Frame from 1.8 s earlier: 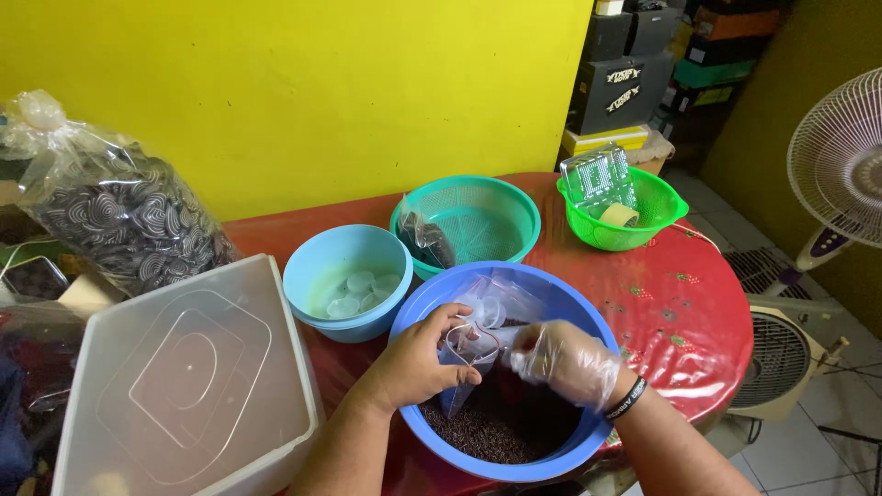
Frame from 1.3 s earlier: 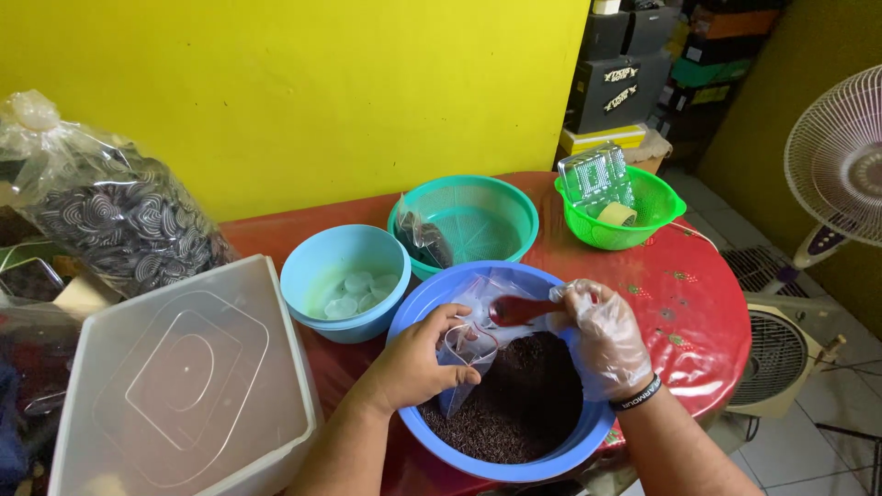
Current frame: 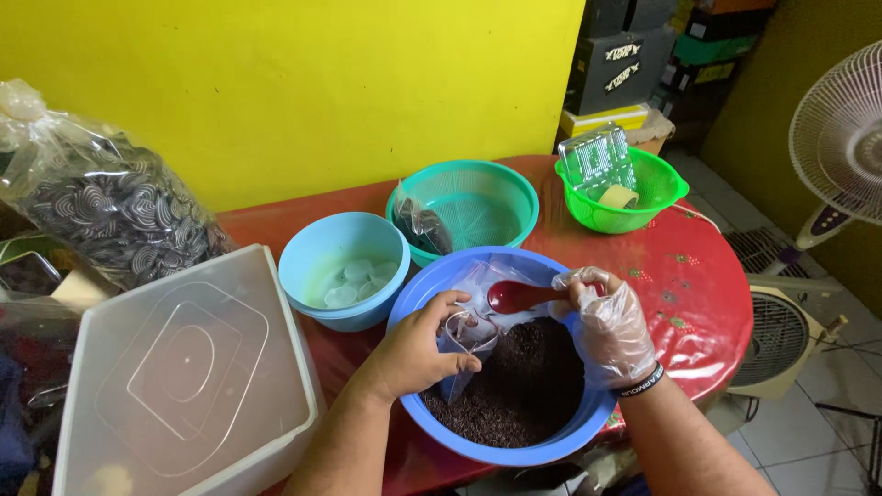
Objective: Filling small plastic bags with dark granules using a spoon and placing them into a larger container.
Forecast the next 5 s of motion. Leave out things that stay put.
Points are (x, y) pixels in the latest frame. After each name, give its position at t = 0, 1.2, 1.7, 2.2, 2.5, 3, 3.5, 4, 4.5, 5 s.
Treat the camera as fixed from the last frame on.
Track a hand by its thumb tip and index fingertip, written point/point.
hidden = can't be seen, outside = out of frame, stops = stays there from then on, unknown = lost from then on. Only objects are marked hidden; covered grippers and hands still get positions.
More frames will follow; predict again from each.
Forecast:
dark red spoon: (528, 295) (515, 374) (524, 296) (518, 378) (522, 337) (530, 332) (538, 326) (514, 357) (528, 302) (512, 360)
right hand: (566, 281)/(565, 287) (511, 353)/(508, 348) (565, 287)/(554, 289) (510, 354)/(508, 349) (545, 298)/(543, 309) (542, 312)/(532, 312) (553, 289)/(552, 302) (520, 343)/(518, 337) (563, 286)/(562, 293) (518, 343)/(513, 340)

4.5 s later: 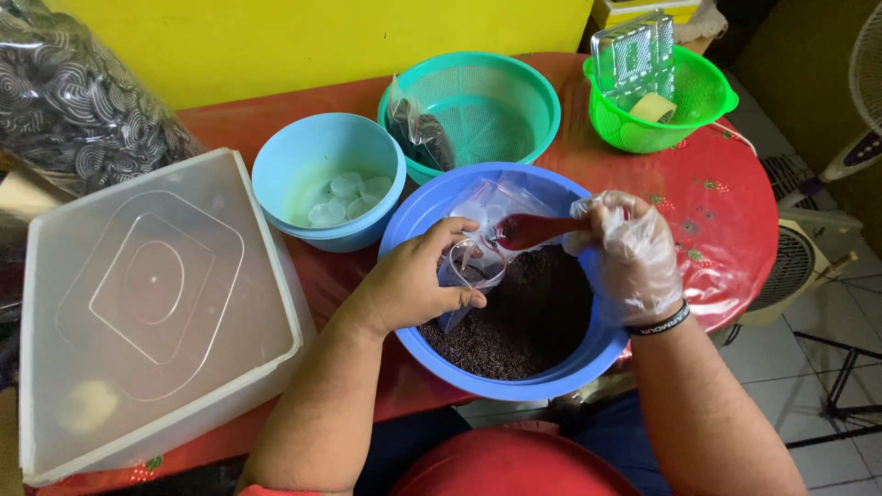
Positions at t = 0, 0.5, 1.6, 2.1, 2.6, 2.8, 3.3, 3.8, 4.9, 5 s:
dark red spoon: (540, 229) (515, 291) (543, 229) (539, 240) (520, 317) (522, 323) (536, 238) hidden (516, 306) (517, 307)
right hand: (583, 212)/(582, 220) (524, 273)/(519, 269) (591, 211)/(590, 208) (594, 209)/(588, 211) (523, 293)/(515, 279) (532, 283)/(521, 287) (596, 224)/(583, 228) (509, 297)/(506, 287) (515, 289)/(514, 284) (529, 272)/(523, 277)

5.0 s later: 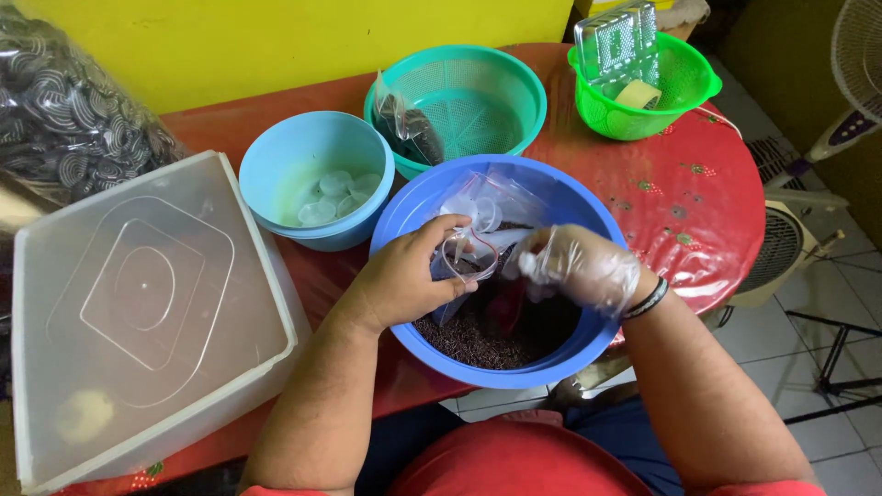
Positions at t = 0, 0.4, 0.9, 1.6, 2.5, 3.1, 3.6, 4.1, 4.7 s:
dark red spoon: (510, 296) (528, 215) (509, 295) (536, 214) (532, 255) (520, 254) hidden hidden (548, 272)
right hand: (520, 261)/(515, 267) (578, 200)/(576, 201) (507, 279)/(501, 271) (580, 189)/(571, 196) (566, 222)/(552, 223) (535, 226)/(526, 233) (526, 257)/(526, 250) (540, 261)/(541, 262) (562, 239)/(554, 254)

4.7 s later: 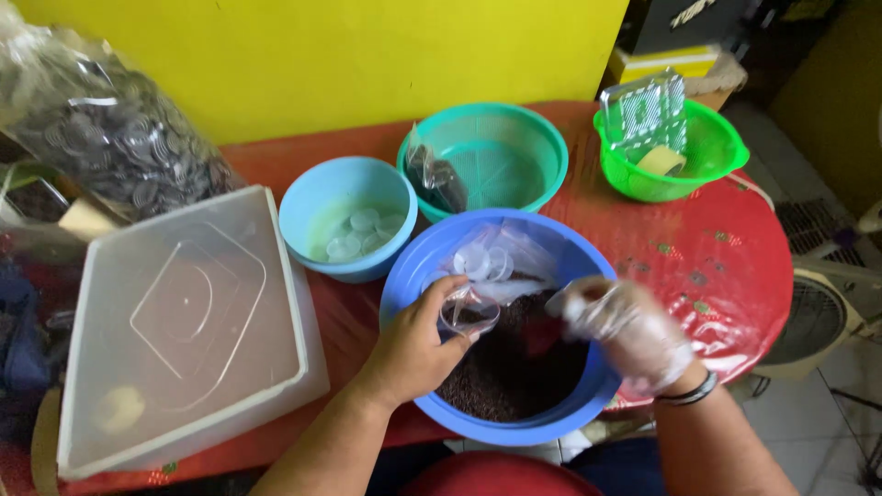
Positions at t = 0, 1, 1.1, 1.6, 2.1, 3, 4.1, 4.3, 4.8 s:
dark red spoon: (547, 328) (524, 357) (543, 338) (544, 299) (524, 359) hidden (512, 368) (537, 336) (534, 316)
left hand: (474, 332)/(466, 273) (474, 337)/(466, 273) (474, 338)/(466, 274) (477, 334)/(463, 271) (468, 331)/(461, 263) (462, 314)/(464, 270) (460, 330)/(457, 270) (464, 334)/(457, 271) (465, 337)/(455, 266)
right hand: (562, 297)/(554, 311) (541, 330)/(534, 328) (566, 304)/(557, 306) (564, 316)/(554, 305) (530, 324)/(522, 319) (504, 363)/(509, 359) (515, 340)/(512, 335) (572, 291)/(555, 304) (539, 309)/(547, 300)

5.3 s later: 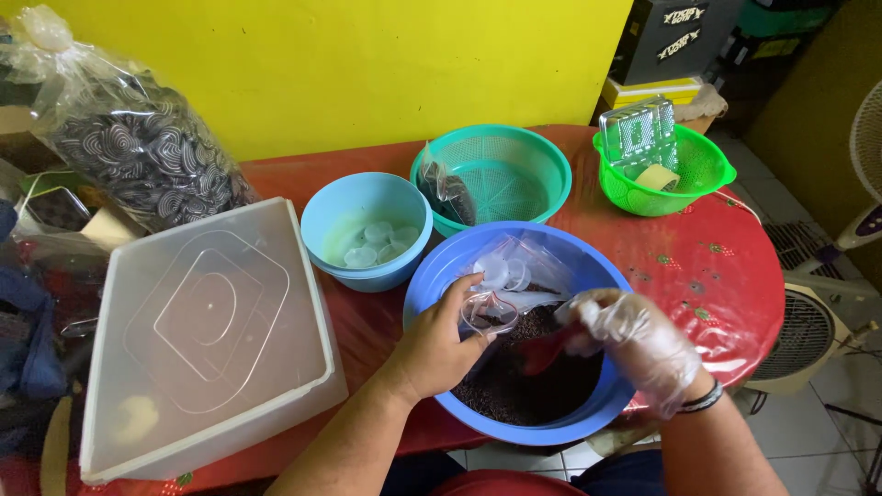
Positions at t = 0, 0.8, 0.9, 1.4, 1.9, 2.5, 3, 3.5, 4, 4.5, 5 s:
dark red spoon: (553, 344) (555, 319) (555, 316) (557, 298) (561, 296) (566, 293) (563, 297) (561, 301) (567, 302) stops
left hand: (490, 336)/(483, 277) (499, 338)/(486, 279) (498, 339)/(485, 279) (500, 339)/(484, 280) (500, 343)/(487, 283) stops
right hand: (576, 304)/(563, 320) (531, 375)/(529, 373) (529, 356)/(527, 357) (602, 282)/(597, 282) (528, 365)/(527, 369) (584, 283)/(589, 270) (522, 367)/(522, 367) (603, 285)/(597, 288) (532, 374)/(530, 370) (608, 281)/(602, 286) (540, 362)/(542, 358)

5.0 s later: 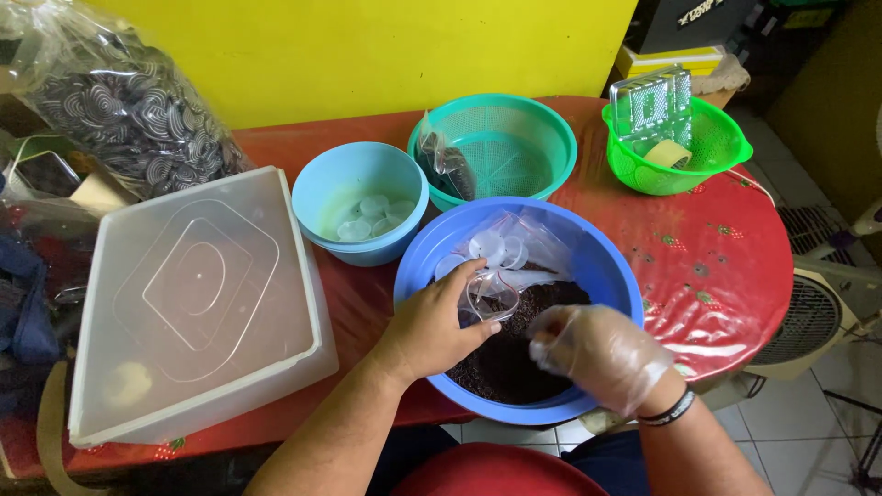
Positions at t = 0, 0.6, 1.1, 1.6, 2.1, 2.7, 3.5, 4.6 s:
dark red spoon: (568, 285) (566, 285) (565, 286) (563, 287) (561, 282) (559, 277) (538, 331) (550, 316)
right hand: (532, 343)/(535, 339) (611, 269)/(605, 275) (527, 353)/(523, 346) (603, 265)/(595, 265) (533, 342)/(532, 328) (601, 263)/(590, 269) (563, 297)/(549, 303) (585, 279)/(570, 282)

